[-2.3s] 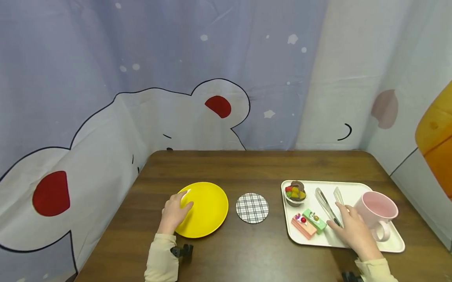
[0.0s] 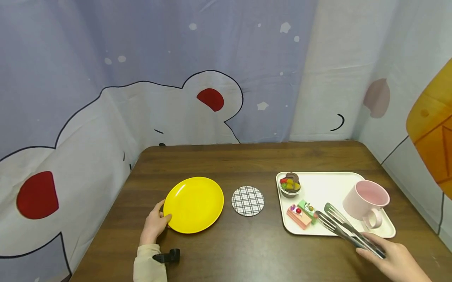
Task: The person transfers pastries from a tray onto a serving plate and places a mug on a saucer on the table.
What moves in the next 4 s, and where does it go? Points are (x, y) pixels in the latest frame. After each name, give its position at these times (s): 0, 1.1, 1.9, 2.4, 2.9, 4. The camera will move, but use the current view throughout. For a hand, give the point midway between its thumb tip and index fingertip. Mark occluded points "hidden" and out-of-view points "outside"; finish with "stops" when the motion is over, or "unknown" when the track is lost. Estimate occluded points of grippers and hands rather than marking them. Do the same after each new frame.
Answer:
metal tongs: (350, 231) (335, 223) (329, 219) (311, 215) (290, 215) (242, 212)
green cake slice: (307, 211) (309, 206) (305, 193) (291, 189) (270, 188) (223, 195)
right hand: (354, 240) (343, 233) (338, 226) (323, 218) (303, 214) (256, 211)

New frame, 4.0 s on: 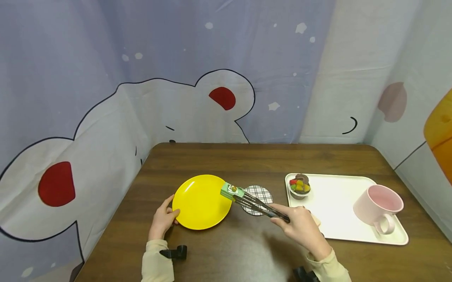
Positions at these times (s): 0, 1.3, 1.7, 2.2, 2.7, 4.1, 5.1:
metal tongs: (261, 207) (230, 217) (233, 218) (242, 219) (262, 221) (325, 232) (333, 234)
green cake slice: (232, 193) (204, 212) stops
right hand: (266, 211) (234, 221) (238, 222) (247, 223) (266, 227) (328, 239) (337, 244)

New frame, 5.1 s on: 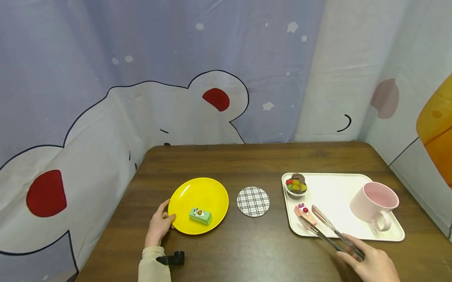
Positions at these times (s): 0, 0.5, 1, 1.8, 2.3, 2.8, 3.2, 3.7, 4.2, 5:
metal tongs: (331, 233) (328, 235) (329, 234) (316, 216) (302, 207) (285, 199) (268, 199) (247, 200) (234, 204) (231, 206)
pink cake slice: (305, 215) (305, 215) (305, 215) (290, 199) (275, 191) (261, 185) (244, 186) (224, 190) (212, 195) (212, 201)
right hand: (335, 242) (332, 241) (334, 239) (319, 221) (304, 212) (289, 204) (271, 203) (252, 204) (240, 206) (235, 210)

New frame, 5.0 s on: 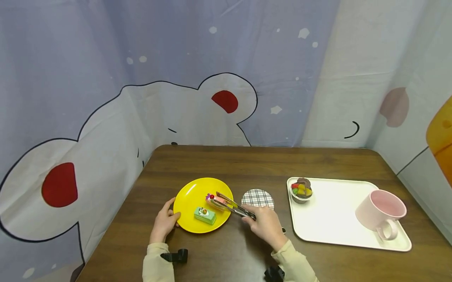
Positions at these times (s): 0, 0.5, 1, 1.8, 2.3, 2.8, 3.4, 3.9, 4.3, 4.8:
metal tongs: (235, 207) (236, 208) (239, 205) (263, 208) (280, 209) (302, 221) (324, 220) (316, 212) (314, 210) (312, 210)
right hand: (239, 210) (240, 211) (244, 211) (266, 219) (284, 214) (306, 227) (324, 227) (316, 216) (311, 215) (310, 217)

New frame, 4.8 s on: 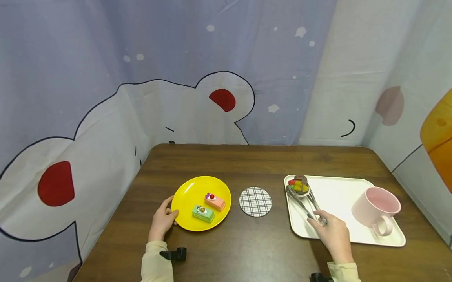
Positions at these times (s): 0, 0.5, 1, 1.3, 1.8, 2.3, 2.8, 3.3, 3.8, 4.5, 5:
metal tongs: (309, 208) (300, 203) (272, 200) (262, 199) (242, 198) (235, 197) (230, 198) (223, 198) (225, 198) (235, 202) (251, 202)
pink cake slice: (215, 201) (215, 201) (215, 201) (215, 201) (215, 201) (215, 201) (208, 201) (204, 203) stops
round fruit tart: (298, 186) (287, 181) (257, 181) (248, 181) (228, 184) (221, 184) (214, 184) (208, 186) stops
right hand: (307, 214) (296, 212) (272, 209) (263, 208) (245, 208) (238, 207) (232, 208) (225, 207) (229, 202) (241, 207) (254, 209)

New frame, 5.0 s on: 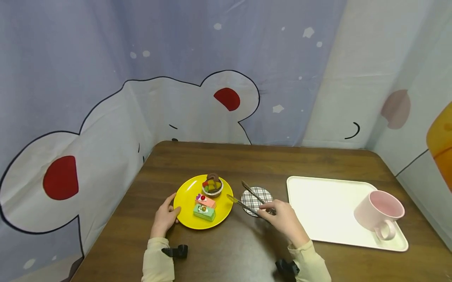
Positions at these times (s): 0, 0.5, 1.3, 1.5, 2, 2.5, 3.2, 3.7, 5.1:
metal tongs: (253, 202) (281, 196) (319, 207) (329, 211) (338, 218) (337, 218) (343, 228) stops
right hand: (256, 209) (280, 206) (316, 216) (325, 220) (335, 226) (336, 224) (397, 219) (386, 224) (367, 224)

